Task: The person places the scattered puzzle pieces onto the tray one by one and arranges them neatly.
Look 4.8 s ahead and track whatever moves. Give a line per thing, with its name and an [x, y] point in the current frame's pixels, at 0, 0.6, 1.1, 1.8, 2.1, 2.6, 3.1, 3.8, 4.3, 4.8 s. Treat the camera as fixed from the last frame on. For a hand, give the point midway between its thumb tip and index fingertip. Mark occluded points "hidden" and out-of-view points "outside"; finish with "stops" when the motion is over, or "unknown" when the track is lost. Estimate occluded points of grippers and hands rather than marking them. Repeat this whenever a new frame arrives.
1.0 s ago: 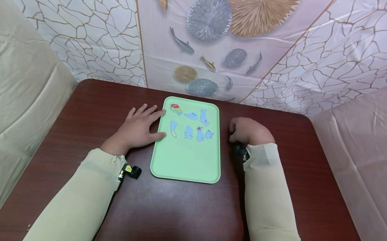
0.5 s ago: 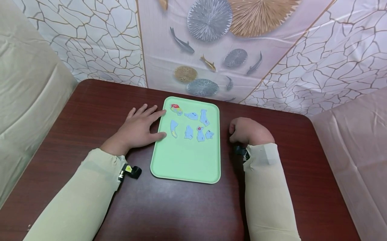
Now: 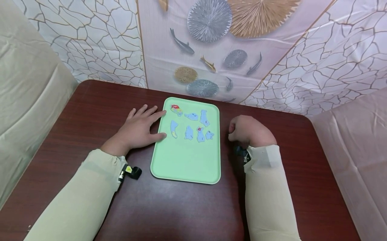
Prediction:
small yellow-green puzzle piece: hidden [227, 127] [218, 125] [207, 126] [201, 127] [191, 130] [182, 136] [176, 144] stops
right hand: [236, 136] [230, 130] [222, 125] [207, 127] [202, 125] [193, 130] [185, 136] [178, 144] stops

